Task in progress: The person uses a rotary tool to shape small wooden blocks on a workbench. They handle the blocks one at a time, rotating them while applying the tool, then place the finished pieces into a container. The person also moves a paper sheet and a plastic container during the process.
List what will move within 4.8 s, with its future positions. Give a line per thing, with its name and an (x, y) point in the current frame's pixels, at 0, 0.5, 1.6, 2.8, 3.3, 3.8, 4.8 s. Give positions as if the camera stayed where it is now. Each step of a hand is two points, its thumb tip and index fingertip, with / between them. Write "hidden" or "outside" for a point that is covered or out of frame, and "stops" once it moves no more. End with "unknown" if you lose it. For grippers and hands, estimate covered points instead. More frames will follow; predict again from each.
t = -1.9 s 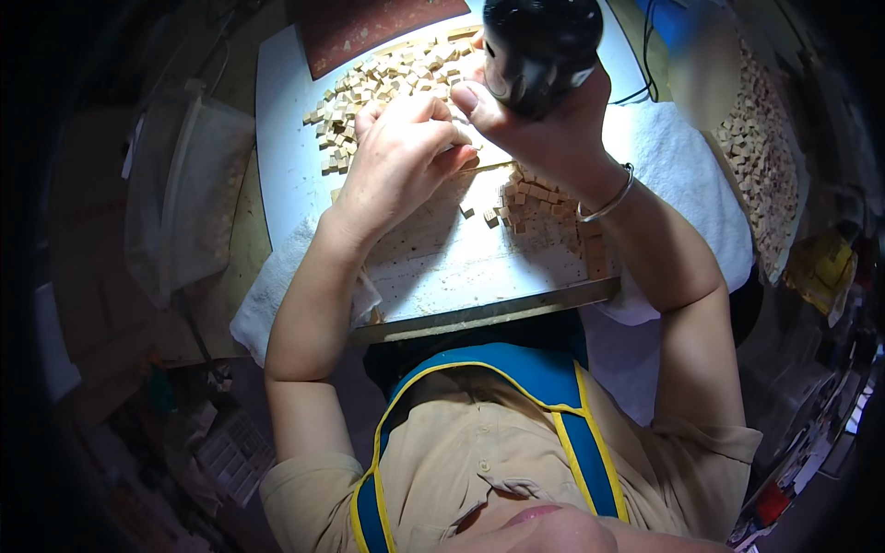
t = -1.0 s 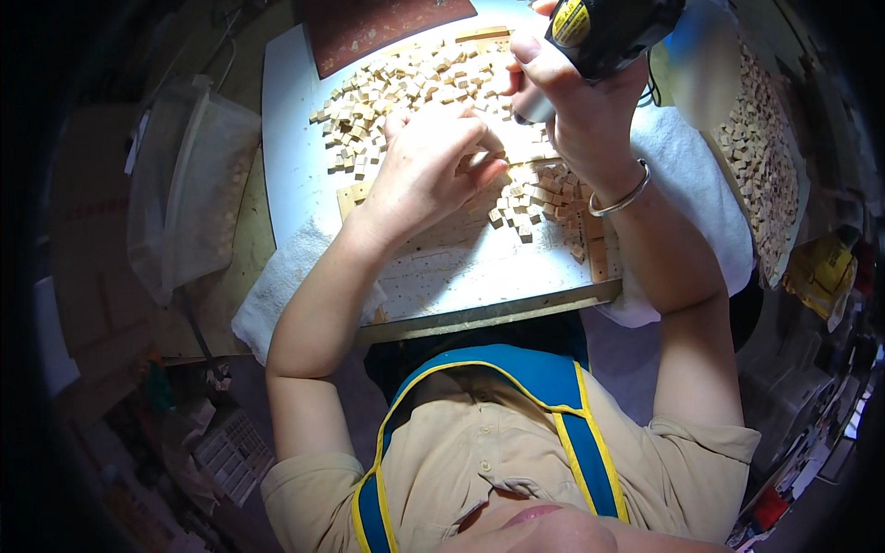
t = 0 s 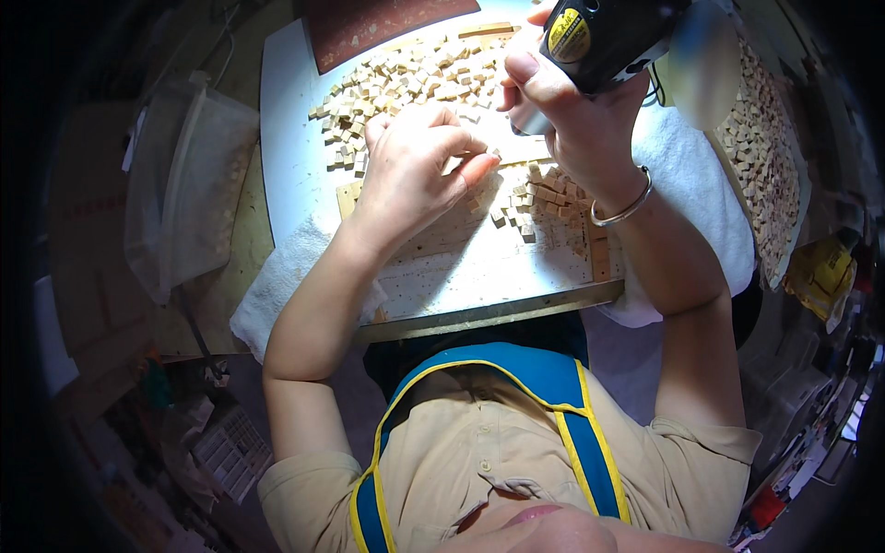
black rotary tool: (595, 50) (590, 51) (575, 57) (556, 54) (547, 55) stops
left hand: (487, 168)/(480, 159) (497, 170)/(487, 151) (500, 174)/(481, 158) (497, 169)/(480, 148) (499, 167)/(478, 146) (497, 163)/(482, 138) (499, 169)/(484, 151)
right hand: (505, 83)/(538, 22) (505, 98)/(536, 28) (489, 90)/(502, 42) (464, 108)/(482, 53) (460, 112)/(475, 56) (454, 121)/(469, 63) (454, 122)/(476, 54)

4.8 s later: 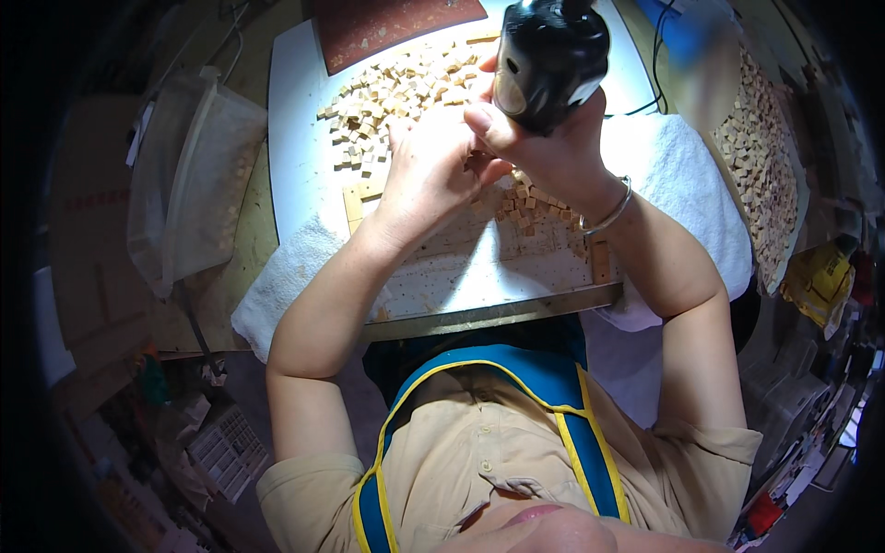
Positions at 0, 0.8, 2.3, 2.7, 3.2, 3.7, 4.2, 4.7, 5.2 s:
black rotary tool: (549, 65) (622, 39) (578, 53) (543, 68) (597, 49) (595, 48) (601, 52) (596, 57) (581, 64)
small wooden block: hidden hidden (468, 136) (469, 138) (451, 138) (461, 137) (503, 159) stops
left hand: (503, 172)/(489, 155) (475, 169)/(470, 143) (462, 151)/(458, 140) (463, 147)/(451, 136) (445, 147)/(446, 125) (451, 151)/(454, 135) (501, 178)/(492, 162) stops
right hand: (462, 125)/(484, 60) (543, 47)/(565, 24) (494, 87)/(512, 43) (470, 124)/(492, 63) (519, 83)/(556, 50) (514, 84)/(544, 53) (517, 76)/(546, 61) (511, 79)/(532, 36) (498, 89)/(513, 46)

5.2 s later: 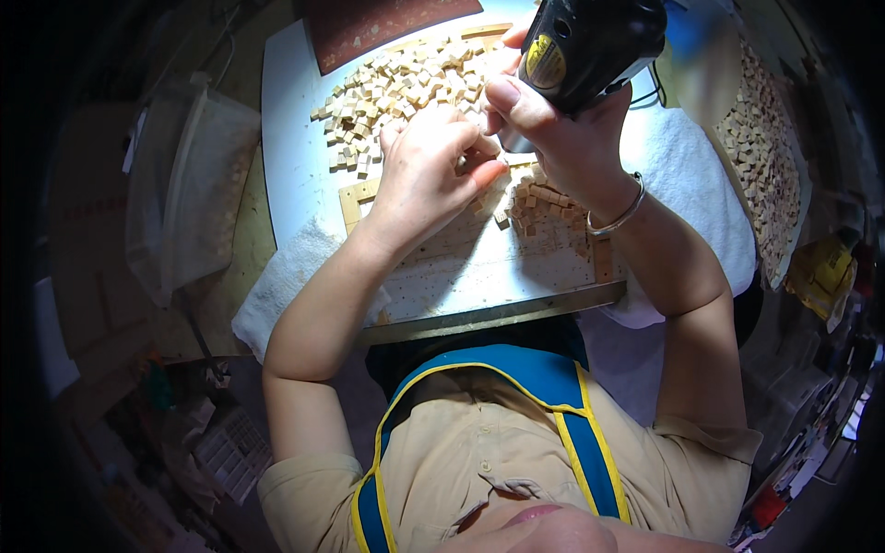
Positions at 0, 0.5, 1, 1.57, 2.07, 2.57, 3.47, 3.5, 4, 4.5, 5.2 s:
black rotary tool: (581, 58) (576, 59) (571, 57) (560, 54) (552, 55) (538, 59) (637, 53) (650, 52) (633, 34) (626, 34) (617, 42)
left hand: (498, 172)/(484, 159) (498, 174)/(481, 162) (497, 173)/(480, 161) (497, 171)/(480, 159) (498, 173)/(479, 161) (499, 168)/(479, 148) (501, 173)/(487, 158) (503, 174)/(489, 161) (506, 187)/(492, 166) (462, 137)/(471, 125) (479, 155)/(478, 141)
right hand: (495, 86)/(510, 41) (490, 91)/(505, 45) (484, 93)/(497, 43) (476, 98)/(488, 51) (468, 103)/(479, 58) (459, 121)/(473, 64) (513, 90)/(540, 28) (531, 77)/(559, 21) (556, 42)/(577, 13) (548, 42)/(568, 17) (525, 59)/(560, 31)

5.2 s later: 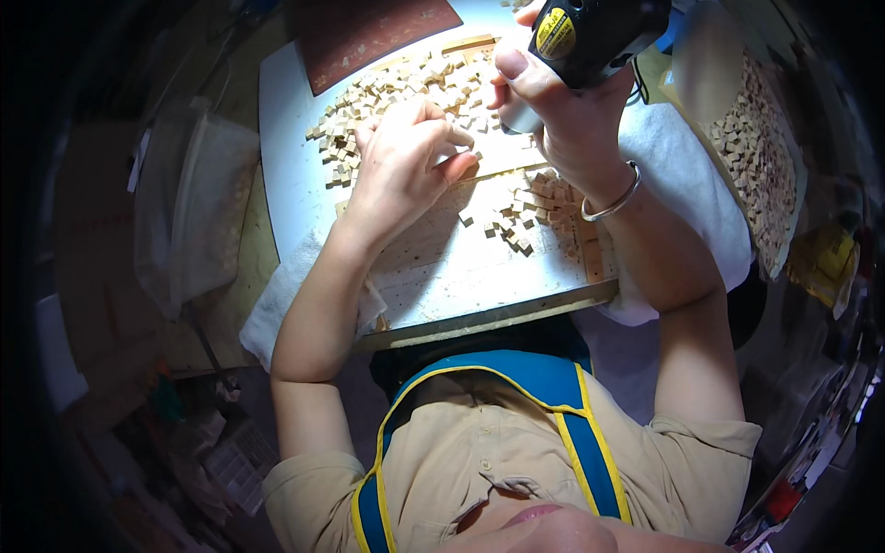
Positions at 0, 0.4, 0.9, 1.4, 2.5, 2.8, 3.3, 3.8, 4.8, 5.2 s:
black rotary tool: (585, 44) (587, 46) (596, 37) (588, 40) (557, 69) (553, 70) (550, 71) (548, 72) (551, 73) (577, 63)
small wooden block: (476, 152) (476, 168) (505, 181) (487, 173) (489, 167) (489, 167) (491, 167) (490, 167) (491, 166) (490, 159)
left hand: (468, 164)/(466, 151) (472, 176)/(470, 163) (494, 199)/(496, 183) (473, 183)/(475, 177) (490, 185)/(475, 168) (489, 183)/(473, 168) (492, 185)/(473, 173) (491, 182)/(469, 171) stops
right hand: (498, 70)/(529, 39) (499, 73)/(527, 52) (525, 45)/(555, 9) (515, 54)/(531, 27) (473, 101)/(488, 52) (471, 104)/(483, 54) (466, 107)/(480, 58) (466, 110)/(478, 59) (468, 112)/(479, 59) (491, 91)/(504, 42)

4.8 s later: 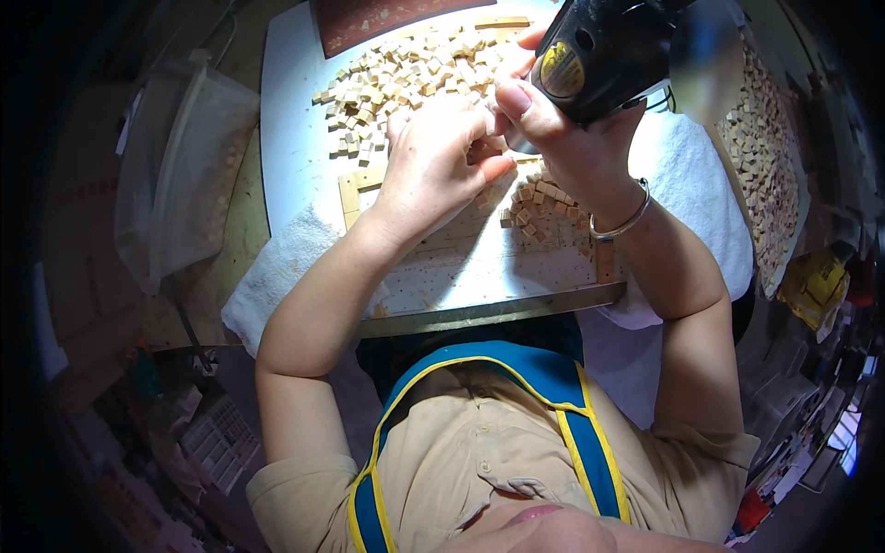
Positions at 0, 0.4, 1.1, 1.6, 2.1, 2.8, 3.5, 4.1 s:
black rotary tool: (600, 66) (627, 62) (610, 63) (599, 61) stops
right hand: (505, 92)/(525, 38) (532, 73)/(552, 26) (520, 77)/(537, 32) (511, 83)/(527, 34) (503, 87)/(519, 37) stops

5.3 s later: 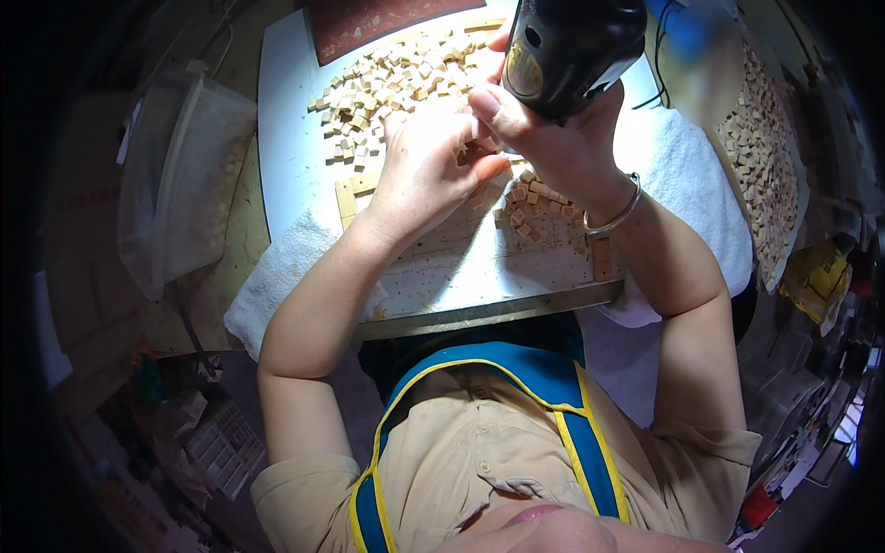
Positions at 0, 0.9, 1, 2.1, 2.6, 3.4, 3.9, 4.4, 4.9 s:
black rotary tool: (567, 57) (554, 55) (552, 56) (624, 41) (612, 37) (607, 42) (605, 40) (603, 43) (596, 50)
small wooden block: hidden hidden hidden hidden hidden (458, 125) (466, 121) (497, 144) (487, 152)
left hand: (501, 168)/(483, 154) (501, 168)/(484, 150) (500, 168)/(483, 150) (438, 131)/(432, 121) (459, 125)/(450, 119) (451, 130)/(453, 120) (461, 136)/(458, 122) (492, 161)/(488, 149) (489, 173)/(478, 156)
right hand: (477, 99)/(492, 48) (470, 101)/(481, 51) (469, 103)/(481, 52) (534, 52)/(566, 43) (525, 67)/(568, 27) (511, 70)/(558, 27) (508, 71)/(554, 24) (517, 88)/(550, 35) (512, 67)/(531, 23)

